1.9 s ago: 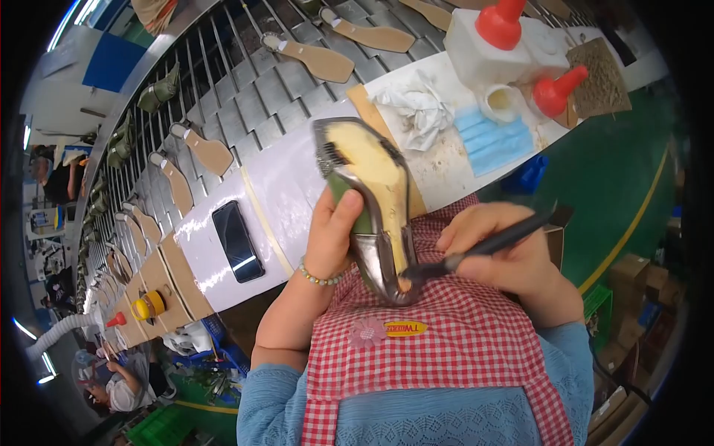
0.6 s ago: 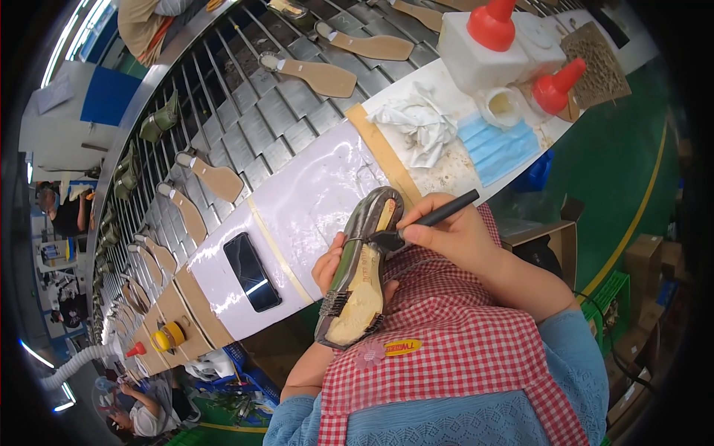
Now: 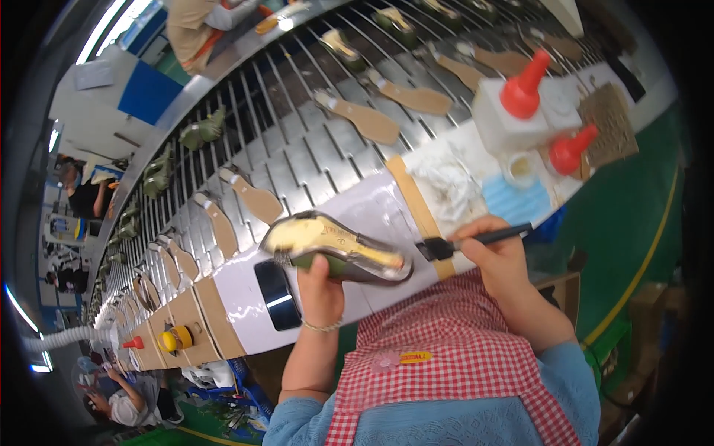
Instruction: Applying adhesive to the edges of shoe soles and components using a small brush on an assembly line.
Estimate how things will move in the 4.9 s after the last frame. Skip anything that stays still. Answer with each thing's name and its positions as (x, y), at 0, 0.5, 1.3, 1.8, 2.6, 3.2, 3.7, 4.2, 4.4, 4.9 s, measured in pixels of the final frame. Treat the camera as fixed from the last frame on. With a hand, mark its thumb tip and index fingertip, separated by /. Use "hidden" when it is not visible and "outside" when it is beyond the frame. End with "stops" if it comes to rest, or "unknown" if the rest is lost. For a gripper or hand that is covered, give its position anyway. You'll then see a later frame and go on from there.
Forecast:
black glue brush: (474, 240) (478, 203) (457, 155) (459, 151) (524, 181) (521, 176) (540, 178) (543, 180) (507, 259) (450, 315)
green shoe on last: (335, 250) (254, 84) (290, 77) stops
green shoe on last: (203, 130) (203, 130) (208, 125) (193, 119) (322, 261) (320, 256) (334, 264) (382, 289) (397, 289) (392, 298)
left hand: (317, 258)/(321, 235) (263, 92)/(253, 79) (214, 116)/(231, 114) (228, 124)/(224, 127) (355, 259)/(325, 210) (305, 251)/(315, 226) (375, 266)/(338, 230) (400, 287)/(363, 258) (402, 283)/(375, 258) (400, 290)/(374, 271)
right hand: (461, 245)/(464, 233) (467, 207)/(471, 197) (448, 157)/(456, 155) (460, 152)/(453, 148) (513, 188)/(519, 177) (516, 185)/(523, 174) (534, 178)/(536, 174) (564, 181)/(550, 183) (507, 264)/(501, 250) (429, 322)/(432, 309)

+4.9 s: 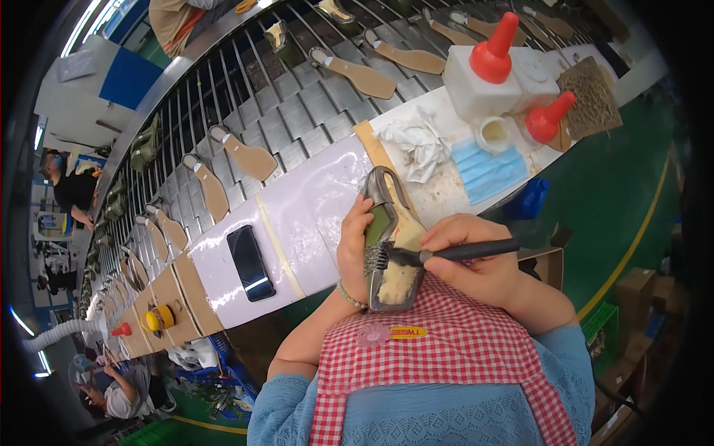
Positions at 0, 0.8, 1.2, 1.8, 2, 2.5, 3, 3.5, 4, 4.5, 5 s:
black glue brush: (455, 253) (462, 203) (430, 251) (446, 255) (531, 152) (516, 138) (513, 141) (431, 270) (423, 307) (416, 323) (453, 238)
green shoe on last: (390, 240) (325, 233) (365, 248) (369, 256) (362, 253) (336, 247) (337, 244) (358, 252) (356, 266) (353, 271) (279, 265)
left hand: (396, 239)/(369, 216) (309, 256)/(353, 196) (349, 290)/(387, 232) (351, 291)/(390, 233) (344, 285)/(374, 243) (306, 265)/(341, 227) (296, 248)/(350, 221) (330, 233)/(383, 226) (331, 248)/(382, 239) (331, 250)/(381, 244) (332, 272)/(285, 225)
right hand: (433, 262)/(435, 246) (474, 202)/(459, 188) (408, 261)/(410, 242) (429, 275)/(431, 256) (512, 155)/(519, 148) (504, 143)/(510, 138) (530, 141)/(520, 146) (415, 291)/(412, 271) (402, 321)/(402, 305) (397, 338)/(396, 323) (441, 244)/(444, 227)

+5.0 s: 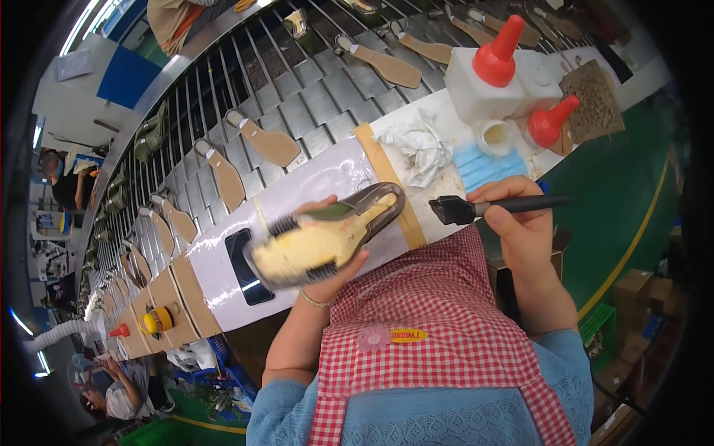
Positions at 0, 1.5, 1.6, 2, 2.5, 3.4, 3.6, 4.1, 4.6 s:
black glue brush: (499, 206) (412, 233) (430, 208) (448, 191) (433, 154) (523, 225) (536, 235) (533, 228) (522, 215)
green shoe on last: (326, 237) (336, 264) (303, 250) (216, 103) (233, 63) (251, 60) stops
crumpled white rag: (417, 148) (417, 148) (417, 148) (417, 148) (417, 148) (416, 161) (362, 171) (370, 242) (408, 111)
left hand: (368, 252)/(318, 204) (367, 282)/(310, 240) (331, 265)/(297, 221) (197, 112)/(205, 97) (235, 69)/(231, 59) (402, 180)/(415, 157) (360, 203)/(372, 180) (357, 264)/(380, 244) (415, 149)/(416, 118)
right hand: (489, 213)/(490, 197) (397, 246)/(400, 234) (415, 216)/(416, 205) (440, 196)/(442, 185) (426, 158)/(430, 152) (532, 228)/(524, 208) (541, 236)/(535, 219) (532, 228)/(532, 215) (522, 215)/(522, 204)

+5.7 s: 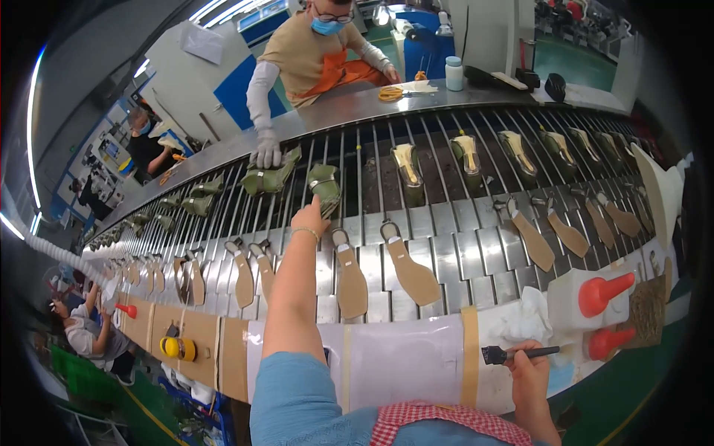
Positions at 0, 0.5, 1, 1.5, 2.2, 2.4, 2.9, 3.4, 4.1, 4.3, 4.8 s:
black glue brush: (520, 353) (558, 364) (574, 351) (571, 355) (583, 362) (547, 414) outside outside outside outside outside
green shoe on last: (325, 187) (303, 215) (372, 362) (391, 339) (428, 412) (438, 415) (437, 422) (432, 422) (427, 436) (422, 439) (425, 442)
left hand: (327, 220)/(315, 194) (267, 195)/(279, 188) (385, 366)/(377, 341) (412, 366)/(407, 343) (450, 419)/(439, 381) (447, 419)/(441, 388) (447, 424)/(442, 396) (444, 423)/(439, 394) outside/(443, 430) outside/(439, 434) outside/(440, 437)
right hand: (518, 353)/(521, 347) (553, 366)/(560, 355) (566, 357)/(575, 350) (565, 359)/(571, 353) (593, 367)/(584, 367) (553, 415)/(552, 404) outside/(479, 445) outside outside outside outside

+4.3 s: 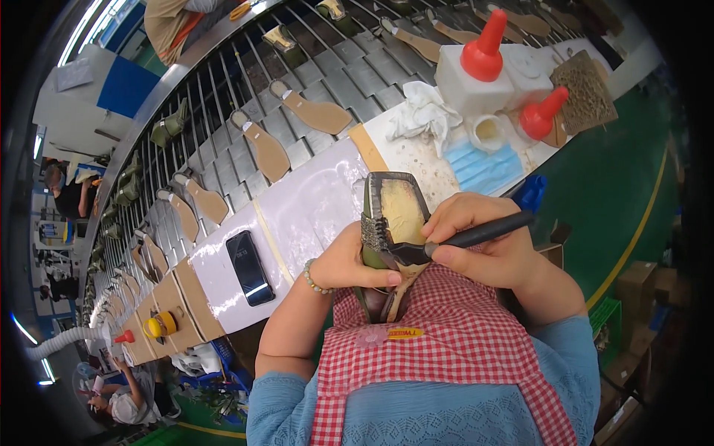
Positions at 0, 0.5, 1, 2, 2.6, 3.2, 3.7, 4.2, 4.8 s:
black glue brush: (463, 239) (466, 234) (463, 241) (500, 136) (515, 142) (507, 185) (428, 276) (426, 291) (421, 310)
green shoe on last: (393, 243) (397, 245) (396, 247) (354, 252) (330, 244) (360, 241) (358, 256) (361, 258) (352, 261)
left hand: (399, 279)/(410, 233) (401, 282)/(413, 237) (398, 286)/(412, 243) (341, 270)/(359, 233) (307, 254)/(332, 219) (328, 215)/(362, 207) (339, 235)/(365, 223) (343, 239)/(366, 227) (331, 237)/(357, 225)
right hand: (443, 253)/(441, 238) (447, 253)/(448, 237) (446, 259)/(448, 243) (493, 144)/(501, 134) (509, 139)/(510, 138) (509, 183)/(501, 178) (410, 288)/(411, 273) (410, 309)/(410, 293) (407, 327)/(405, 312)

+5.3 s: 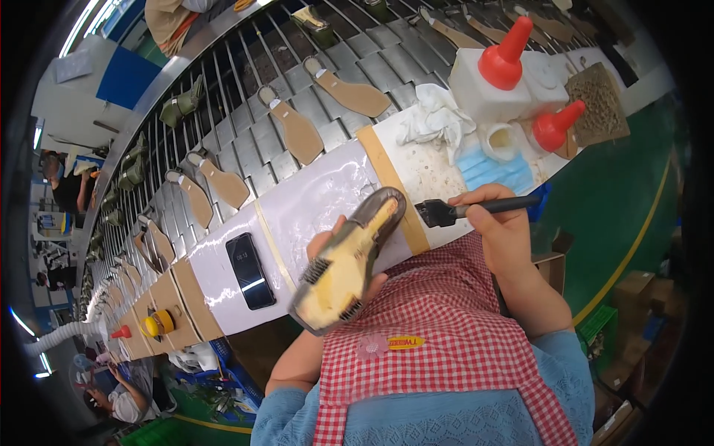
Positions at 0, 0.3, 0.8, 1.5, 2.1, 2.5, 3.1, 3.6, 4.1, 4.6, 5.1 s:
black glue brush: (477, 207) (437, 222) (427, 235) (436, 215) (451, 253) (439, 293) (452, 260) (445, 196) (419, 149) (414, 133) (435, 152)
green shoe on last: (348, 261) (354, 269) (353, 273) (327, 260) (345, 257) (353, 267) (341, 259) (177, 86) (240, 54) (254, 50) (254, 50)
green shoe on last: (182, 104) (182, 104) (182, 104) (182, 104) (182, 104) (182, 104) (182, 104) (182, 104) (182, 104) (171, 110) (164, 89)
left hand: (385, 276)/(340, 226) (391, 291)/(339, 244) (389, 291)/(339, 248) (366, 277)/(344, 241) (317, 236)/(352, 216) (333, 245)/(362, 227) (313, 228)/(347, 218) (184, 92)/(181, 80) (244, 60)/(243, 47) (187, 97)/(194, 98) (165, 125)/(167, 125)
right hand: (469, 213)/(469, 198) (422, 230)/(421, 218) (409, 240)/(412, 230) (420, 225)/(420, 214) (448, 260)/(446, 241) (428, 306)/(425, 291) (439, 272)/(439, 258) (434, 207)/(435, 193) (411, 156)/(415, 146) (408, 139)/(411, 130) (423, 165)/(425, 151)

